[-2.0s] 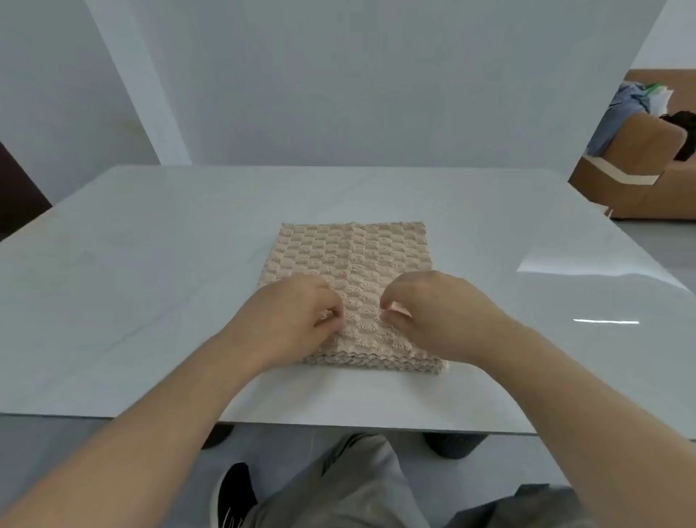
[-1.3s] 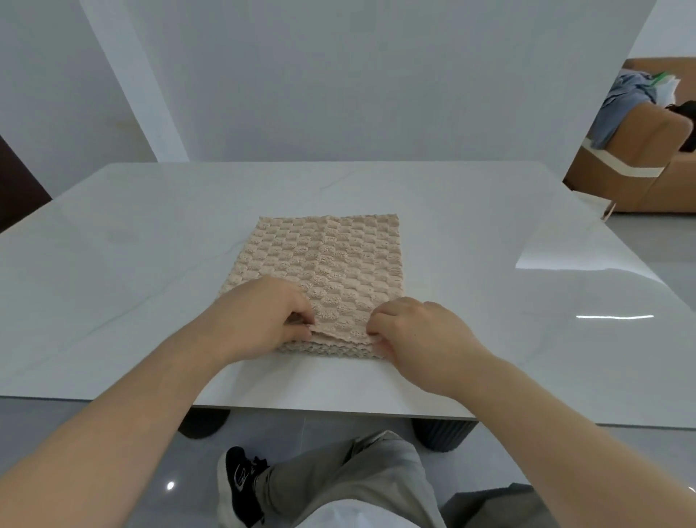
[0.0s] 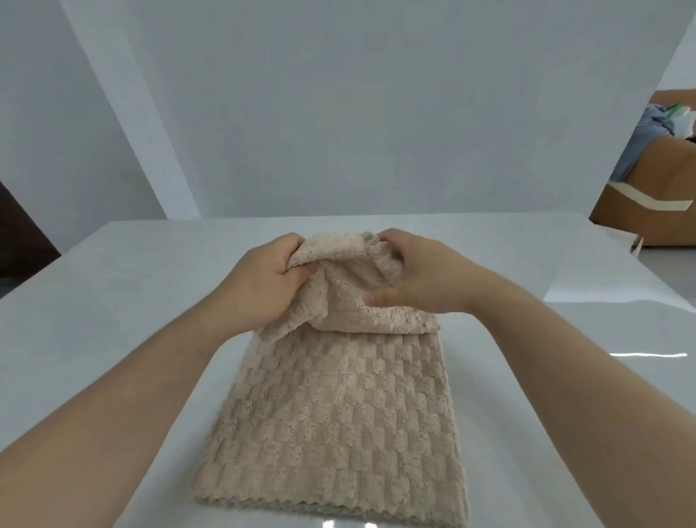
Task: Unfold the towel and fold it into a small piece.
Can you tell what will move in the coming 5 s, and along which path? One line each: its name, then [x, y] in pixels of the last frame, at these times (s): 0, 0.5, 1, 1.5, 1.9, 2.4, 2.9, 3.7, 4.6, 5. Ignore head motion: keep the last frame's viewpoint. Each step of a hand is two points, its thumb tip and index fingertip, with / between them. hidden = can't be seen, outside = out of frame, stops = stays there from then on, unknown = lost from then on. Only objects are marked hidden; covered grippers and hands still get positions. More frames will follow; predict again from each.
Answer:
beige textured towel: [343, 285] [458, 269] [605, 351] [573, 379] [561, 355] [561, 355] [569, 371] [570, 382] [574, 387] [569, 385]
left hand: [313, 256]/[318, 263] [482, 253]/[461, 205] [569, 313]/[569, 328] [488, 322]/[488, 300] [482, 273]/[491, 268] [485, 267]/[495, 264] [495, 314]/[504, 311] [481, 399]/[496, 405] [490, 412]/[494, 414] [506, 420]/[489, 413]
right hand: [362, 295]/[372, 243] [483, 243]/[484, 239] [606, 299]/[595, 286] [633, 328]/[634, 326] [638, 319]/[642, 306] [665, 296]/[649, 299] [685, 343]/[657, 327] outside/[675, 415] outside/[693, 444] [681, 432]/[690, 437]

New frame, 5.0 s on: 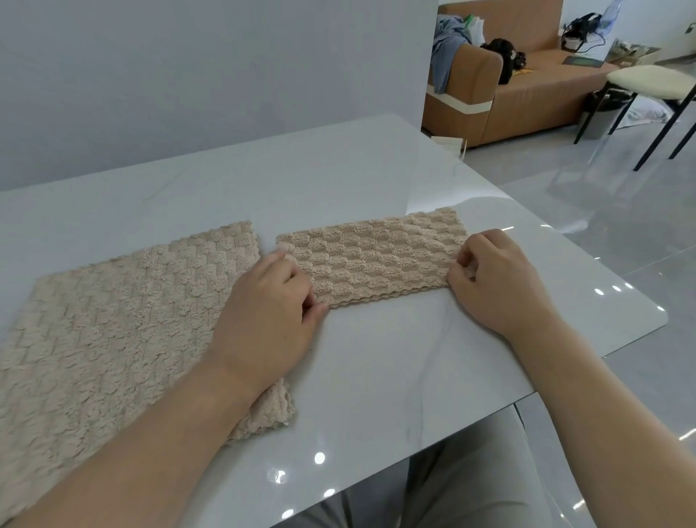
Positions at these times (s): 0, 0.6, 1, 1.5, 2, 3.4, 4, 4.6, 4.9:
beige textured towel: [372, 257] [376, 274] [373, 263] [380, 260] [398, 253] [373, 254] [362, 255] [356, 259] [343, 259]
left hand: [324, 309]/[309, 308] [364, 230]/[361, 211] [356, 238]/[342, 216] [342, 238]/[304, 219] [420, 262]/[386, 215] [339, 173]/[378, 202] [343, 191]/[358, 215] [367, 196]/[353, 210] [340, 206]/[331, 209]
right hand: [459, 265]/[465, 267] [377, 224]/[376, 198] [380, 232]/[387, 210] [415, 221]/[437, 205] [455, 206]/[474, 213] [362, 225]/[384, 168] [404, 201]/[397, 189] [369, 198]/[378, 209] [355, 201]/[359, 223]

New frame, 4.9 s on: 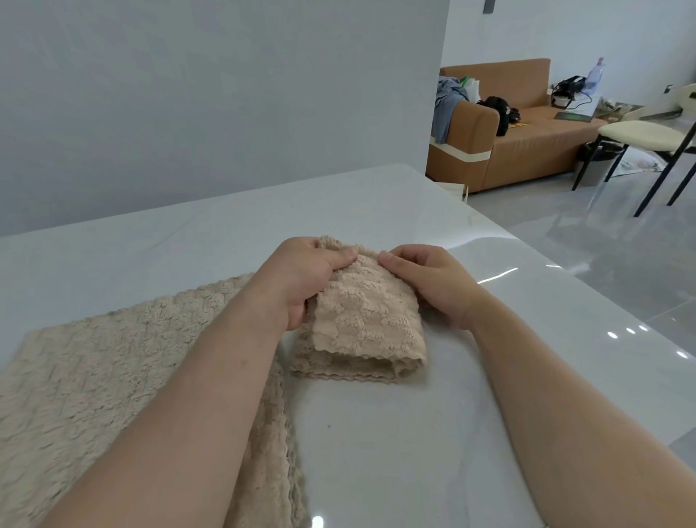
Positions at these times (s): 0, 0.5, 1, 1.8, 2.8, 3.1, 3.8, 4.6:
beige textured towel: [363, 316] [351, 330] [357, 334] [290, 226] [287, 212] [289, 209] [309, 229] [312, 233]
left hand: [360, 259]/[349, 261] [342, 273]/[322, 287] [346, 290]/[338, 279] [275, 190]/[266, 168] [234, 186]/[204, 172] [235, 174]/[251, 155] [273, 186]/[272, 162] [286, 191]/[271, 172]
right hand: [377, 254]/[381, 277] [372, 264]/[383, 288] [376, 263]/[388, 288] [303, 187]/[363, 205] [306, 141]/[337, 153] [312, 140]/[323, 132] [325, 169]/[337, 171] [327, 267]/[337, 240]

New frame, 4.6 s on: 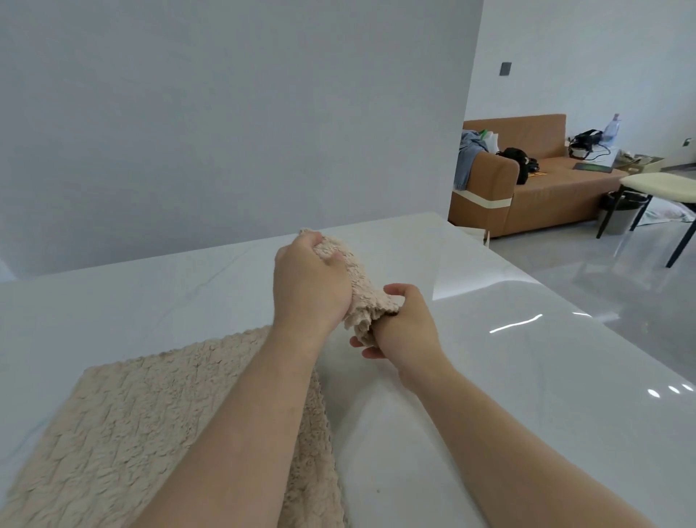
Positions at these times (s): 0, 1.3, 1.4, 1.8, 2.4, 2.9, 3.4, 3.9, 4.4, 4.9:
beige textured towel: [359, 285] [353, 283] [352, 275] [399, 290] [398, 289] [401, 304] [403, 322] [405, 309] [401, 273] [406, 256]
left hand: [341, 247]/[325, 228] [323, 246]/[311, 214] [323, 237]/[311, 201] [384, 256]/[386, 214] [377, 266]/[371, 226] [376, 284]/[370, 250] [396, 324]/[375, 287] [416, 335]/[377, 275] [400, 292]/[383, 256] [404, 272]/[393, 253]
right hand: [371, 319]/[380, 292] [375, 320]/[366, 311] [366, 319]/[364, 301] [426, 268]/[384, 286] [439, 254]/[415, 285] [439, 271]/[434, 277] [434, 290]/[416, 279] [435, 285]/[426, 265] [425, 256]/[417, 238] [428, 244]/[415, 224]

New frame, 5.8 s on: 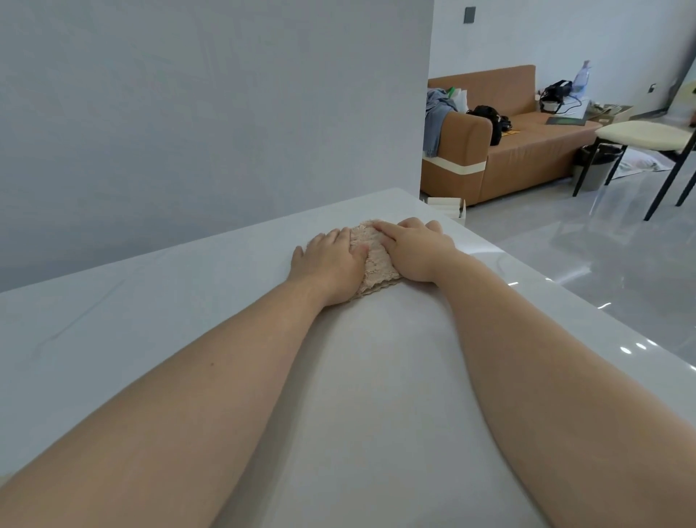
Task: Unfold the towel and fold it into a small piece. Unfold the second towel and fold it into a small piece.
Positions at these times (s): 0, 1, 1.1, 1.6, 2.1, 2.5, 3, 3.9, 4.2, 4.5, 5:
beige textured towel: [372, 259] [365, 263] [365, 261] [376, 251] [363, 254] [362, 268] [359, 258] [335, 287] stops
left hand: [360, 240]/[343, 227] [357, 245]/[343, 226] [354, 246]/[336, 228] [367, 242]/[336, 215] [377, 280]/[351, 244] [359, 238]/[347, 219] [328, 250]/[300, 236] outside outside outside outside
right hand: [383, 231]/[374, 219] [376, 237]/[368, 224] [377, 236]/[374, 222] [408, 214]/[404, 190] [393, 240]/[386, 226] [368, 230]/[357, 211] [400, 217]/[392, 218] [89, 444]/[90, 436] [14, 503]/[26, 467] [37, 478]/[73, 483] [56, 468]/[65, 452]

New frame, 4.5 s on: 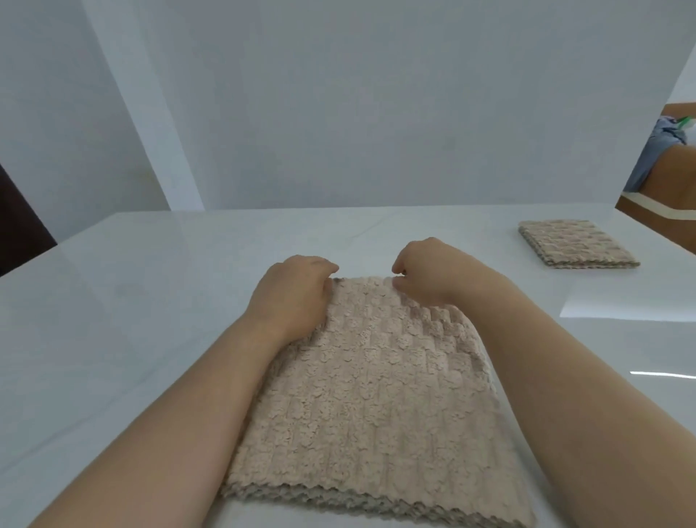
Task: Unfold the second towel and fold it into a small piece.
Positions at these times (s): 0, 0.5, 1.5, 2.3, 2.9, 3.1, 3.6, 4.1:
beige textured towel: [370, 376] [370, 378] [357, 347] [397, 322] [382, 284] [382, 282] [381, 279] [378, 285]
left hand: [324, 276]/[334, 264] [329, 290]/[331, 267] [329, 213]/[321, 238] [376, 211]/[326, 252] [358, 256]/[352, 245] [352, 273]/[349, 245] [347, 284]/[319, 261] [334, 251]/[317, 246]
right hand: [404, 279]/[419, 287] [408, 280]/[403, 278] [361, 279]/[391, 265] [396, 255]/[376, 248] [417, 257]/[397, 231] [418, 249]/[411, 231] [406, 259]/[439, 248] [416, 262]/[447, 241]

